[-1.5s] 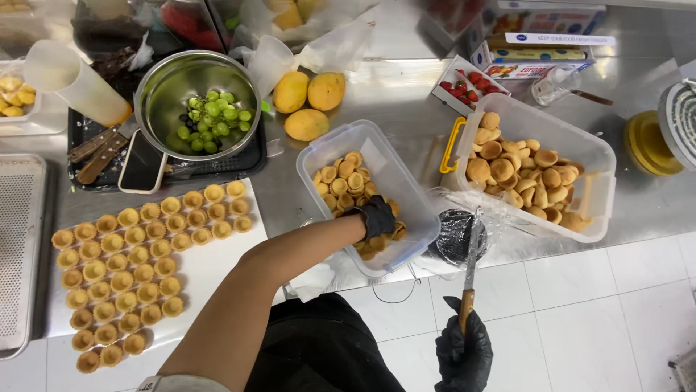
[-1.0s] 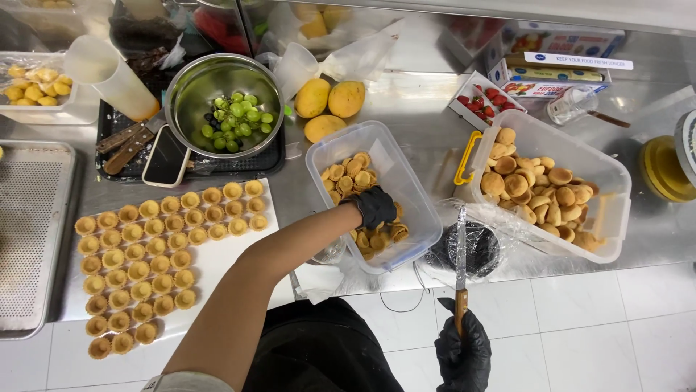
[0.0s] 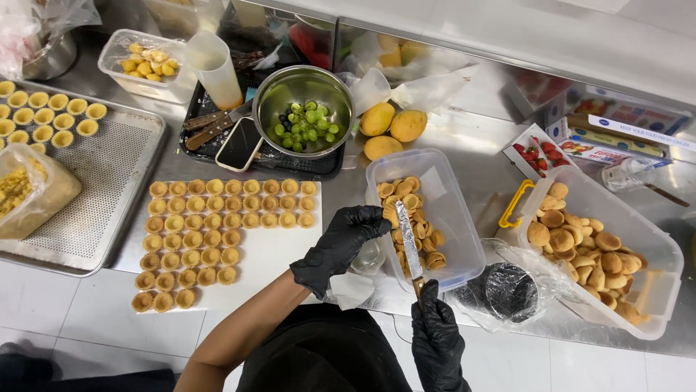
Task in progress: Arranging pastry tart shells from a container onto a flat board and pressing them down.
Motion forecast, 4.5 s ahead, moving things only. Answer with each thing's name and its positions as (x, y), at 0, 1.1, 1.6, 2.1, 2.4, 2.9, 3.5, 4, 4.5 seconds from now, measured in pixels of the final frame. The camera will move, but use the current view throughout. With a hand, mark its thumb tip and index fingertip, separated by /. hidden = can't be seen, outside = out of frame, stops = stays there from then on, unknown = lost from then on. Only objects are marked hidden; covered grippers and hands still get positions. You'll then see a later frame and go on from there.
wooden-handled spatula knife: (414, 265) (323, 284) (366, 263) (469, 245) (484, 258) (491, 285) (440, 264) (381, 256) (391, 279)
pastry tart shell: (390, 217) (221, 293) (194, 304) (200, 304) stops
pastry tart shell: hidden hidden hidden hidden hidden hidden (408, 226) (359, 225) (336, 219)
left hand: (384, 228)/(388, 222) (228, 304)/(223, 295) (209, 320)/(198, 304) (237, 294)/(222, 275) (400, 260)/(409, 258) (419, 261)/(419, 259) (398, 236)/(406, 212) (351, 243)/(352, 218) (325, 237)/(324, 211)
right hand: (429, 303)/(421, 306) (360, 301)/(348, 299) (392, 282)/(380, 288) (483, 281)/(457, 267) (495, 300)/(473, 289) (498, 320)/(483, 329) (444, 312)/(455, 292) (397, 306)/(400, 280) (401, 323)/(408, 290)

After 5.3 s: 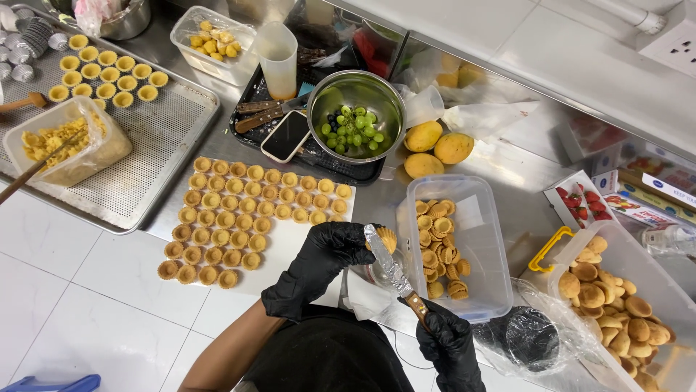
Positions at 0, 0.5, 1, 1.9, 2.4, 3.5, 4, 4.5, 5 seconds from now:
wooden-handled spatula knife: (399, 279) hidden hidden (433, 279) (427, 273) (510, 303) (515, 331) (400, 283) (395, 271)
pastry tart shell: (383, 241) (337, 206) (226, 273) hidden hidden (255, 275) stops
pastry tart shell: hidden hidden hidden hidden hidden hidden hidden (386, 205) (374, 241)
left hand: (367, 256)/(373, 238) (326, 222)/(326, 201) (234, 287)/(235, 270) (245, 280)/(228, 257) (260, 263)/(246, 232) (430, 253)/(437, 244) (441, 244)/(444, 239) (389, 214)/(390, 212) (366, 248)/(370, 245)

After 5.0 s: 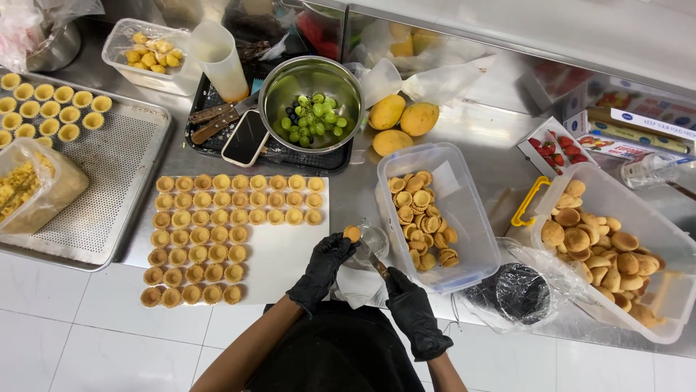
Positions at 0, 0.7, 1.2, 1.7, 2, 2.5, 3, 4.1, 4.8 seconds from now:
wooden-handled spatula knife: (375, 260) (402, 291) (400, 288) (407, 284) (400, 283) (395, 286) (394, 296) (421, 277) (392, 276)
pastry tart shell: (352, 233) (369, 252) (377, 251) (339, 257) (259, 231) stops
pastry tart shell: hidden hidden hidden hidden hidden hidden hidden (396, 224) (307, 254)
left hand: (345, 243)/(348, 239) (361, 256)/(365, 254) (369, 258)/(372, 254) (330, 273)/(328, 266) (260, 244)/(258, 244) (285, 239)/(275, 228) (418, 218)/(417, 216) (387, 224)/(389, 233) (309, 268)/(307, 257)
right hand: (389, 288)/(388, 272) (432, 328)/(423, 321) (415, 325)/(416, 310) (427, 321)/(420, 313) (422, 320)/(419, 313) (419, 323)/(415, 312) (414, 336)/(410, 325) (427, 330)/(436, 304) (416, 317)/(412, 300)

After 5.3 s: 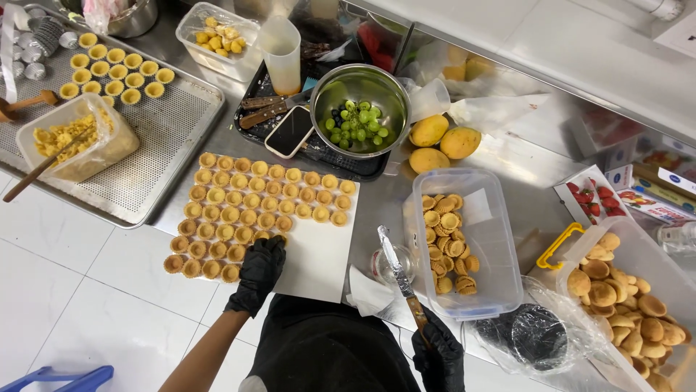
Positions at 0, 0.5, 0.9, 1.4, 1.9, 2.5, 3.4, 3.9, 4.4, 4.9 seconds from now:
wooden-handled spatula knife: (405, 283) (480, 304) (497, 333) (498, 317) (451, 290) (446, 286) (403, 286) (500, 307) (494, 311) (445, 285)
pastry tart shell: hidden hidden hidden hidden (442, 235) (396, 254) (275, 259) stops
left hand: (282, 251)/(280, 243) (416, 241)/(416, 234) (426, 238)/(428, 232) (443, 231)/(445, 225) (428, 236)/(435, 235) (380, 259)/(385, 251) (282, 277)/(274, 264) (436, 223)/(429, 222) (443, 218)/(441, 212) (419, 223)/(424, 217)
right hand: (430, 327)/(422, 310) (486, 352)/(466, 325) (500, 380)/(480, 348) (505, 366)/(482, 339) (468, 337)/(455, 318) (460, 328)/(458, 316) (429, 323)/(412, 312) (500, 351)/(479, 324) (498, 354)/(480, 332) (461, 332)/(455, 315)

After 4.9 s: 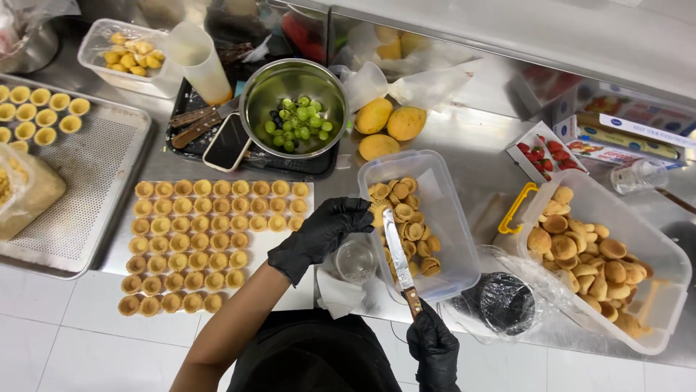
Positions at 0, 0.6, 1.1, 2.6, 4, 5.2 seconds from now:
wooden-handled spatula knife: (403, 273) (391, 282) (375, 287) (430, 270) (374, 295) (393, 302)
pastry tart shell: (377, 215) (348, 236) (329, 233) hidden (240, 299) (240, 299)
pastry tart shell: hidden hidden hidden hidden (329, 218) (355, 261)
left hand: (364, 219)/(369, 211) (335, 242)/(342, 236) (310, 236)/(320, 230) (275, 289)/(268, 286) (324, 230)/(327, 222) (347, 265)/(352, 262)
right hand: (424, 317)/(418, 301) (406, 333)/(413, 308) (391, 331)/(392, 317) (447, 316)/(431, 296) (385, 324)/(389, 300) (424, 341)/(414, 331)

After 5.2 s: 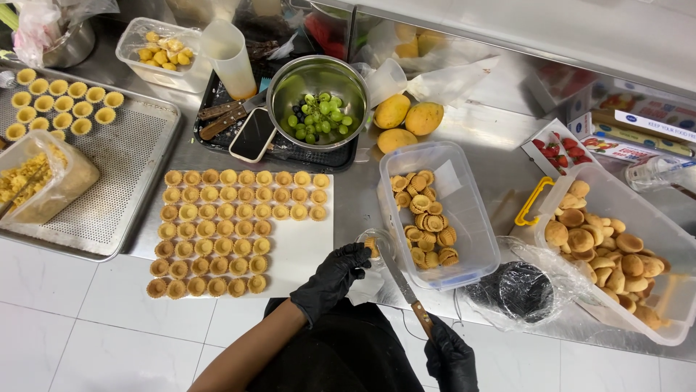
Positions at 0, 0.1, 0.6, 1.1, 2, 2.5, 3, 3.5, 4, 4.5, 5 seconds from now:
wooden-handled spatula knife: (407, 291) (403, 290) (403, 282) (400, 279) (389, 288) (387, 292) (391, 289) (419, 273) (405, 269) (409, 260) (402, 262)
pastry tart shell: (371, 248) (373, 248) (378, 255) (330, 248) (281, 230) stops
pastry tart shell: hidden hidden hidden hidden hidden hidden (437, 214) (376, 212) (378, 219) (381, 244) (277, 249)
left hand: (362, 251)/(367, 250) (365, 253)/(370, 251) (372, 261)/(374, 261) (318, 264)/(327, 253) (386, 227)/(386, 218) (409, 236)/(409, 234) (429, 213)/(437, 206) (357, 210)/(369, 212) (369, 229)/(376, 225) (370, 255)/(373, 248) (279, 262)/(277, 258)
right hand: (438, 328)/(428, 320) (431, 328)/(421, 321) (421, 320)/(416, 311) (416, 314)/(412, 307) (413, 325)/(410, 316) (408, 329)/(406, 318) (415, 329)/(412, 320) (427, 324)/(435, 302) (422, 318)/(424, 309) (415, 311)/(427, 283) (410, 310)/(418, 287)

